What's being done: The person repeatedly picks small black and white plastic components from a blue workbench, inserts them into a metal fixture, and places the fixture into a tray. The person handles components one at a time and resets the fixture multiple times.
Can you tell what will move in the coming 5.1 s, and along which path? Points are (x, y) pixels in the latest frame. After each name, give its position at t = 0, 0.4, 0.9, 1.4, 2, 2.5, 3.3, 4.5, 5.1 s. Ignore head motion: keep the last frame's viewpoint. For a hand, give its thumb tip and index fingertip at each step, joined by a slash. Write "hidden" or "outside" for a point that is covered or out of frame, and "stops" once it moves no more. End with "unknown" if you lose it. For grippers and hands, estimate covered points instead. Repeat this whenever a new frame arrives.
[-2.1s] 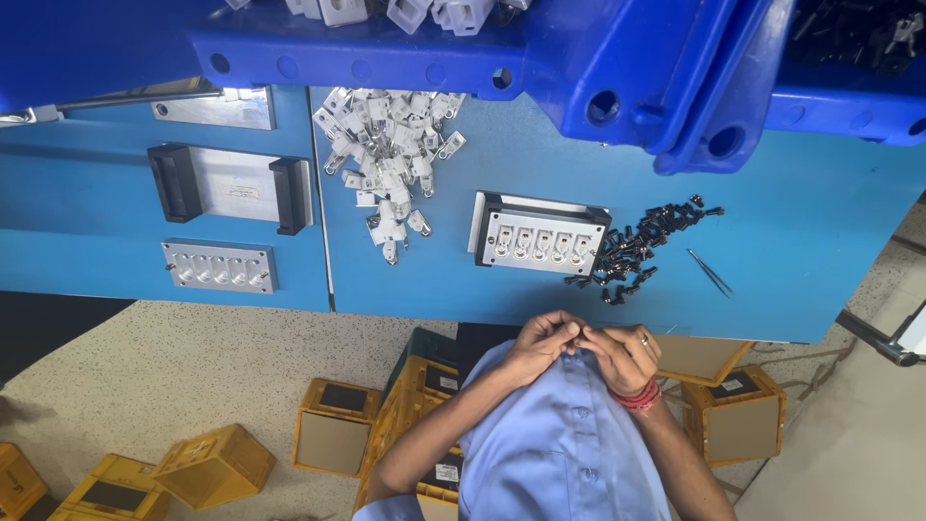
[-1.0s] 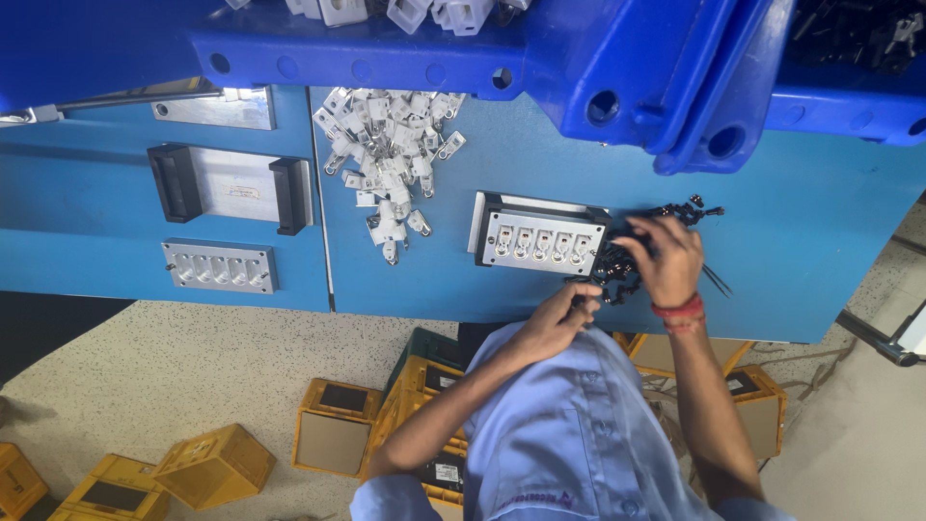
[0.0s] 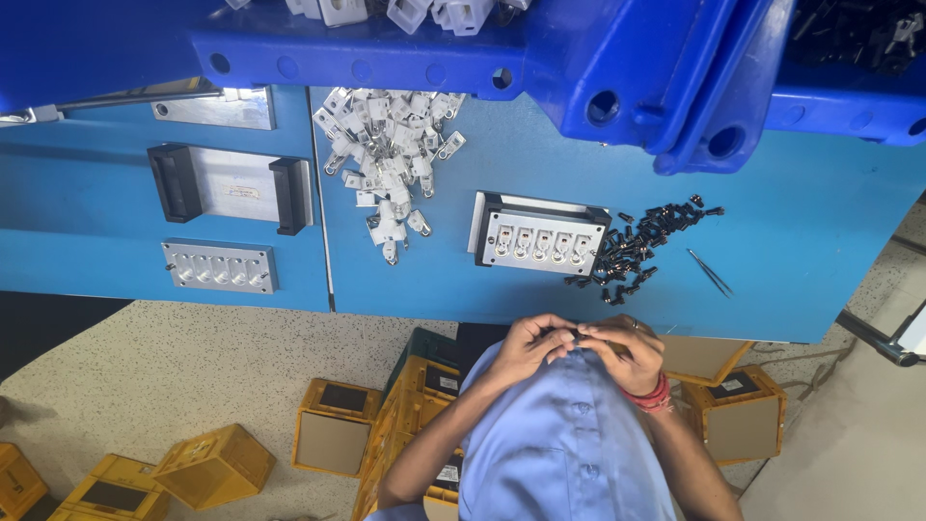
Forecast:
left hand: (567, 333)/(577, 332) (569, 341)/(569, 347) (571, 313)/(583, 306) (572, 302)/(583, 295) (565, 329)/(573, 325) (532, 336)/(538, 335) (535, 335)/(541, 329) (539, 335)/(544, 329) (573, 359)/(570, 357)
right hand: (583, 341)/(594, 330) (577, 367)/(579, 345) (618, 243)/(620, 231) (677, 142)/(683, 136) (655, 145)/(674, 140) (633, 163)/(645, 157) (619, 179)/(630, 169) (558, 347)/(557, 326) (574, 362)/(569, 339)

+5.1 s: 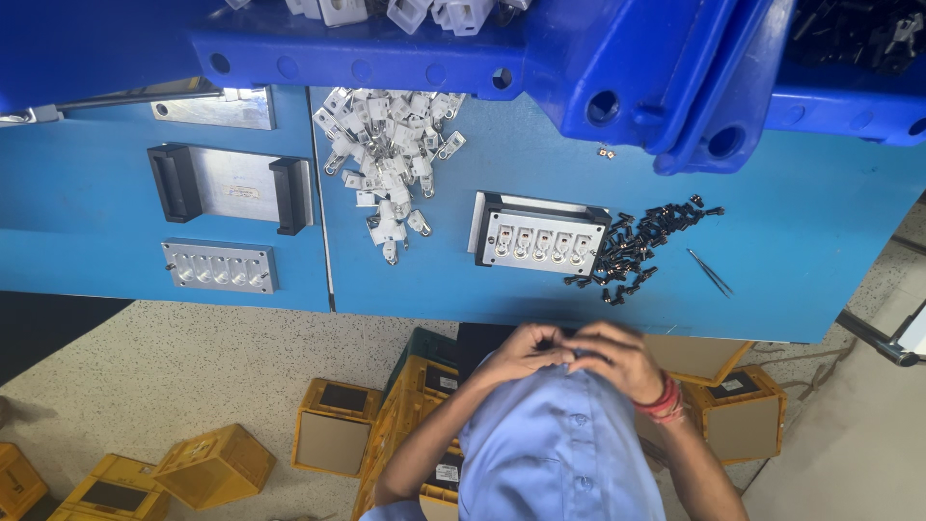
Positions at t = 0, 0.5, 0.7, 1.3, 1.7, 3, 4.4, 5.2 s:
left hand: (572, 358)/(569, 357) (550, 314)/(557, 309) (550, 307)/(560, 299) (572, 338)/(575, 336) (580, 336)/(573, 320) (556, 353)/(558, 344) (851, 142)/(871, 95) (871, 307)/(925, 267)
right hand: (573, 361)/(569, 337) (622, 201)/(630, 187) (602, 167)/(613, 153) (584, 347)/(588, 336) (592, 319)/(601, 310) (564, 354)/(568, 347) (600, 307)/(617, 291) (646, 152)/(662, 136)

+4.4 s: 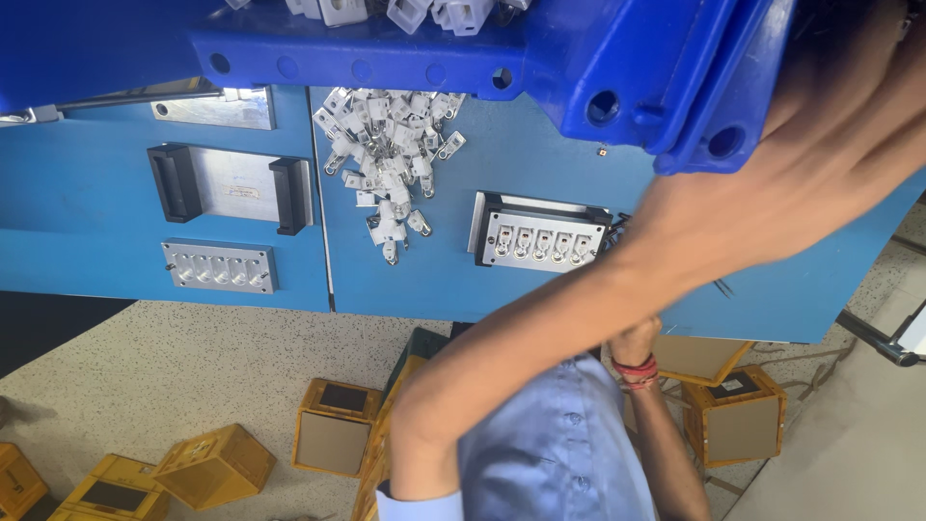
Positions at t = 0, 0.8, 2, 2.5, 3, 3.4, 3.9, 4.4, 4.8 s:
metal fixture plate with white inserts: (543, 242) (543, 242) (543, 242) (543, 242) (543, 242) (543, 242) (546, 250) (219, 203) (215, 194)
left hand: (857, 136)/(878, 89) (878, 301)/outside (567, 341)/(574, 331) (549, 320)/(553, 313) (556, 347)/(561, 335) (557, 309)/(555, 305) (553, 274)/(554, 288) (230, 224)/(244, 247) (265, 274)/(278, 254)
right hand: (601, 305)/(618, 289) (648, 149)/(665, 134) (623, 172)/(636, 158) (581, 327)/(582, 313) (558, 359)/(569, 340) (561, 325)/(578, 306) (628, 147)/(647, 134) (650, 196)/(660, 194) (628, 275)/(632, 270)

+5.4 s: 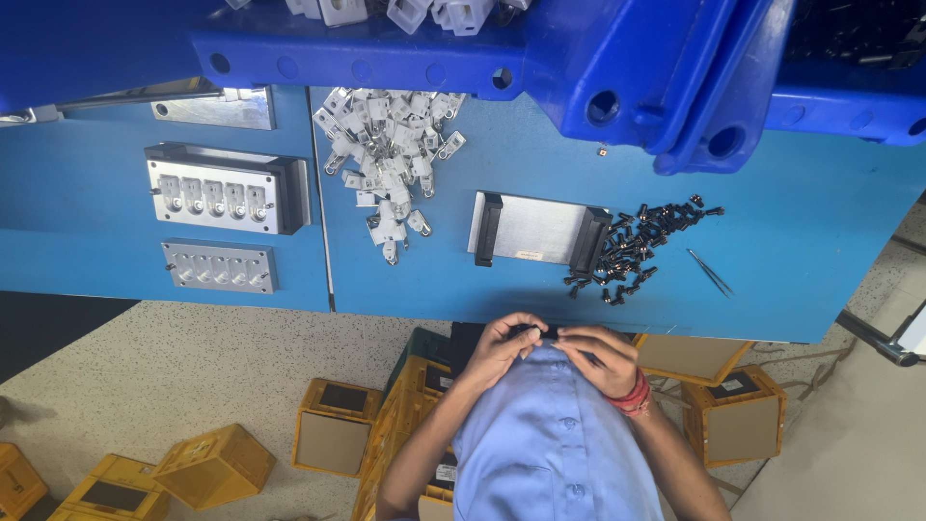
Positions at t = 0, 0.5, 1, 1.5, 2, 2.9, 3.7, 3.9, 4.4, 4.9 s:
left hand: (535, 333)/(540, 328) (546, 333)/(546, 328) (503, 304)/(515, 293) (513, 305)/(519, 294) (524, 336)/(535, 322) (523, 318)/(523, 307) (494, 335)/(497, 326) (506, 321)/(509, 315) (540, 317)/(545, 317) (552, 332)/(548, 326)
right hand: (559, 349)/(561, 339) (545, 348)/(549, 330) (590, 191)/(600, 176) (562, 261)/(557, 254) (545, 346)/(537, 333) (543, 323)/(552, 296) (589, 138)/(602, 126) (569, 277)/(571, 273) (553, 329)/(552, 323) (551, 336)/(550, 318)

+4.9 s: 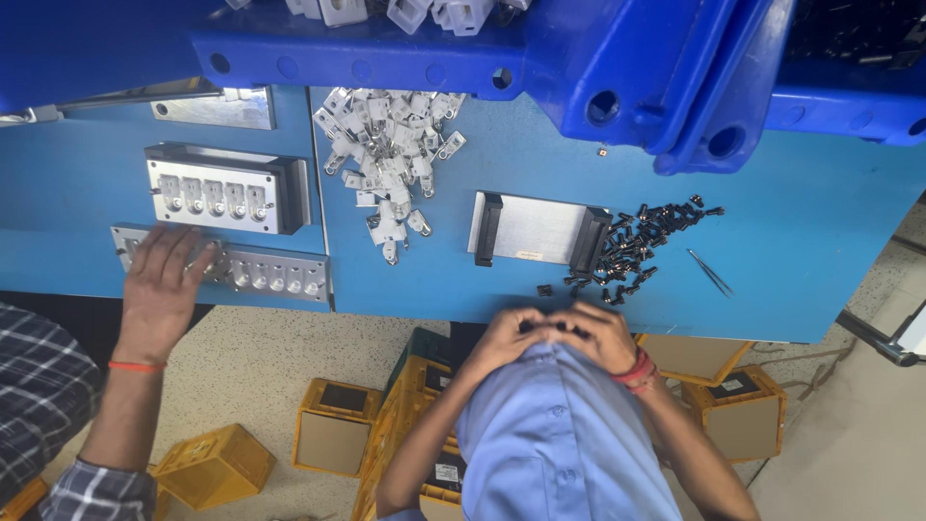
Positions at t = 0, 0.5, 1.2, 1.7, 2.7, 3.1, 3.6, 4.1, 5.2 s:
small metal contact: (602, 151) (602, 151) (602, 151) (602, 151) (602, 151) (602, 151) (602, 151) (597, 178) hidden
left hand: (552, 331)/(549, 326) (524, 309)/(540, 306) (544, 332)/(544, 324) (538, 327)/(547, 315) (545, 321)/(555, 316) (563, 354)/(559, 354) (540, 328)/(550, 318) (528, 308)/(537, 301) (551, 323)/(562, 310)
right hand: (552, 336)/(551, 317) (603, 131)/(618, 116) (550, 341)/(557, 324) (555, 318)/(564, 297) (561, 325)/(559, 314) (561, 371)/(560, 345) (613, 263)/(625, 254) (593, 181)/(611, 178) (584, 308)/(610, 279)

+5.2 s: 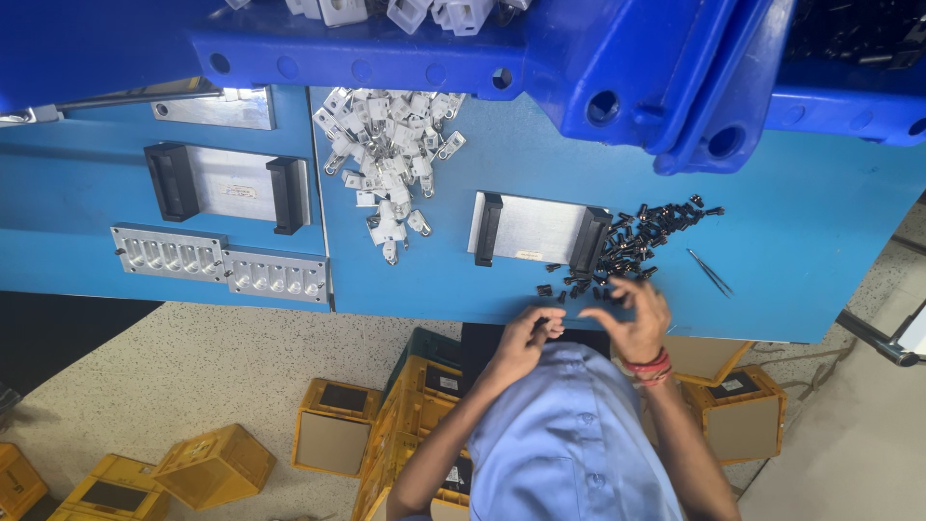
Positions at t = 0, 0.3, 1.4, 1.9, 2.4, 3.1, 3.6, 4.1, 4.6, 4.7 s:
left hand: (552, 324)/(563, 311) (551, 325)/(556, 313) (563, 340)/(574, 336) (564, 350)/(564, 351) (533, 305)/(531, 290) (535, 310)/(548, 295) (559, 349)/(561, 350) (760, 217)/(819, 164) (809, 246)/(868, 221) (806, 277)/(861, 260)
right hand: (585, 309)/(611, 280) (610, 179)/(629, 164) (576, 345)/(574, 331) (572, 368)/(569, 352) (563, 310)/(577, 282) (615, 248)/(621, 236) (562, 364)/(570, 345) (592, 307)/(605, 294) (615, 200)/(626, 190) (611, 180)/(620, 171)

